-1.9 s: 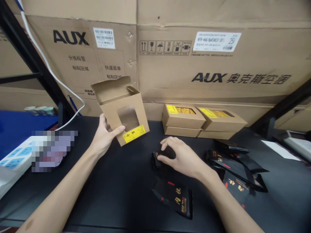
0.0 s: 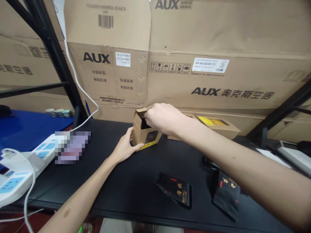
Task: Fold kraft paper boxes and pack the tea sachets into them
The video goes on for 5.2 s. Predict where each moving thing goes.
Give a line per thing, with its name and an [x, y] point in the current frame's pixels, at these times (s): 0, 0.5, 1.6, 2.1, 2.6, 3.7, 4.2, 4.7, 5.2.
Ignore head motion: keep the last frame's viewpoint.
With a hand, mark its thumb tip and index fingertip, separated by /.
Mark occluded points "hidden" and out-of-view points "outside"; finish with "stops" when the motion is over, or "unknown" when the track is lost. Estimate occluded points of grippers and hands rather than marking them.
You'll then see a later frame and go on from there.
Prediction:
kraft paper box with window and yellow label: [147, 131] [149, 132] [146, 129] [150, 132] [145, 130] [139, 126] stops
black tea sachet: [145, 122] [150, 138] [150, 133] [153, 137] [145, 133] stops
black tea sachet: [175, 190] [175, 190] [175, 190] [175, 190] [175, 190] [160, 137] [159, 143] stops
left hand: [145, 144]/[138, 128] [145, 145]/[139, 129] [143, 142]/[136, 128] [144, 144]/[138, 129] [140, 139]/[134, 126] [137, 137]/[129, 125] [137, 137]/[129, 125] stops
right hand: [150, 119]/[150, 121] [144, 137]/[142, 136] [144, 134]/[142, 133] [141, 147]/[141, 145] [138, 125]/[141, 128] [169, 135]/[170, 137] [168, 142]/[166, 140] stops

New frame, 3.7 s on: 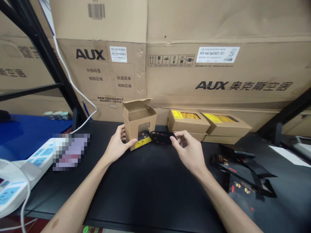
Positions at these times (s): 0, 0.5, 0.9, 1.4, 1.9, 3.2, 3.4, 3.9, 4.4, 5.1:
kraft paper box with window and yellow label: [139, 127] [140, 126] [141, 127] [141, 125] [141, 125] [145, 130] [146, 129] [147, 130] [146, 130] [145, 128]
black tea sachet: [162, 138] [162, 144] [162, 143] [163, 143] [163, 144] [143, 117] [150, 132] [151, 135] [149, 137] [148, 135]
left hand: [137, 139]/[129, 126] [137, 139]/[129, 126] [139, 140]/[130, 127] [138, 141]/[130, 127] [138, 142]/[130, 127] [141, 145]/[134, 129] stops
right hand: [172, 136]/[173, 138] [171, 144]/[169, 141] [172, 143]/[170, 143] [172, 142]/[171, 141] [171, 143]/[171, 142] [140, 119]/[144, 118] [147, 121]/[148, 118] [135, 109]/[143, 109] [135, 124]/[139, 126] [194, 121]/[194, 122]

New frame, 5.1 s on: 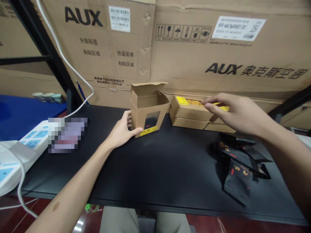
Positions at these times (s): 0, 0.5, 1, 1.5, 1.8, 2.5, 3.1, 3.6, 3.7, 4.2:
black tea sachet: [231, 152] [229, 152] [200, 140] [183, 135] [179, 134] [180, 128] [187, 129] [185, 86] [172, 85] [142, 102]
black tea sachet: [238, 182] [238, 182] [205, 178] [183, 172] stops
black tea sachet: [238, 140] [238, 140] [224, 138] hidden hidden hidden hidden [199, 135] stops
black tea sachet: [259, 170] [259, 171] [238, 166] [220, 162] [209, 159] [205, 156] stops
left hand: [143, 129]/[137, 113] [144, 129]/[136, 114] [144, 129]/[136, 114] [143, 128]/[135, 113] [143, 128]/[135, 113] [143, 127]/[135, 114] [145, 128]/[136, 114] [147, 129]/[137, 116] [147, 129]/[138, 118] [147, 129]/[139, 120]
right hand: [205, 105]/[203, 107] [239, 148]/[238, 136] [205, 144]/[216, 137] [190, 135]/[191, 130] [184, 147]/[177, 134] [187, 130]/[184, 130] [193, 126]/[190, 126] [204, 80]/[201, 82] [182, 79]/[179, 79] [144, 108]/[143, 108]

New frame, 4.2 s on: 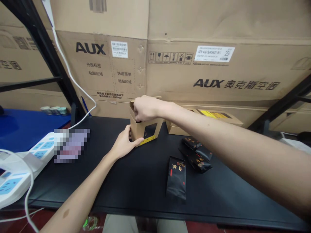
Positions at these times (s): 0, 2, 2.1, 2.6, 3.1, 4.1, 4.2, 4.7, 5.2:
kraft paper box with window and yellow label: [146, 126] [146, 125] [145, 125] [144, 123] [142, 122] [141, 122] [141, 122] [142, 122] [143, 125]
black tea sachet: [138, 115] [148, 130] [146, 128] stops
black tea sachet: [177, 178] [177, 178] [177, 178] [176, 176] [166, 144] [162, 141] [162, 141] [164, 135] [146, 109]
right hand: [140, 120]/[139, 119] [137, 122]/[139, 124] [136, 115]/[137, 120] [177, 171]/[167, 152] [158, 150]/[165, 142] [172, 145]/[166, 135] [171, 145]/[168, 137] [174, 137]/[174, 136] [161, 100]/[158, 101]

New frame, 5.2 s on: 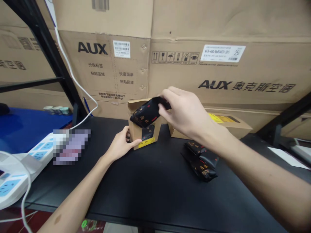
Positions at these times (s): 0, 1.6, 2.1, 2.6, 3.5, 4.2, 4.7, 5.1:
black tea sachet: [148, 112] [145, 131] stops
black tea sachet: [194, 148] [194, 148] [194, 148] [194, 148] [182, 148] [188, 150] [178, 147] [177, 147]
right hand: [163, 103]/[160, 104] [146, 115]/[147, 119] [147, 119]/[148, 122] [139, 118]/[141, 121] [177, 151]/[175, 142] [200, 150]/[193, 146] [193, 149]/[187, 145] [189, 150]/[181, 143]

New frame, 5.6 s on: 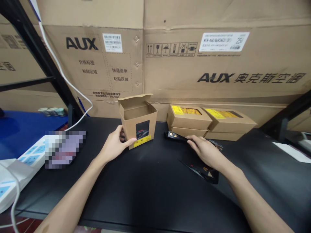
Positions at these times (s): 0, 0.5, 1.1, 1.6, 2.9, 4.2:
black tea sachet: [177, 137] [179, 137] [185, 128] [137, 115] [144, 131] [144, 131]
black tea sachet: [203, 170] [203, 170] [203, 170] [203, 170] [201, 170] [193, 139]
left hand: [137, 138]/[130, 130] [137, 138]/[128, 127] [136, 137]/[125, 122] [137, 138]/[130, 127] stops
right hand: [188, 141]/[185, 140] [188, 141]/[189, 143] [197, 129]/[200, 129] [142, 112]/[140, 113] [186, 163]/[186, 154] [193, 133]/[194, 136]

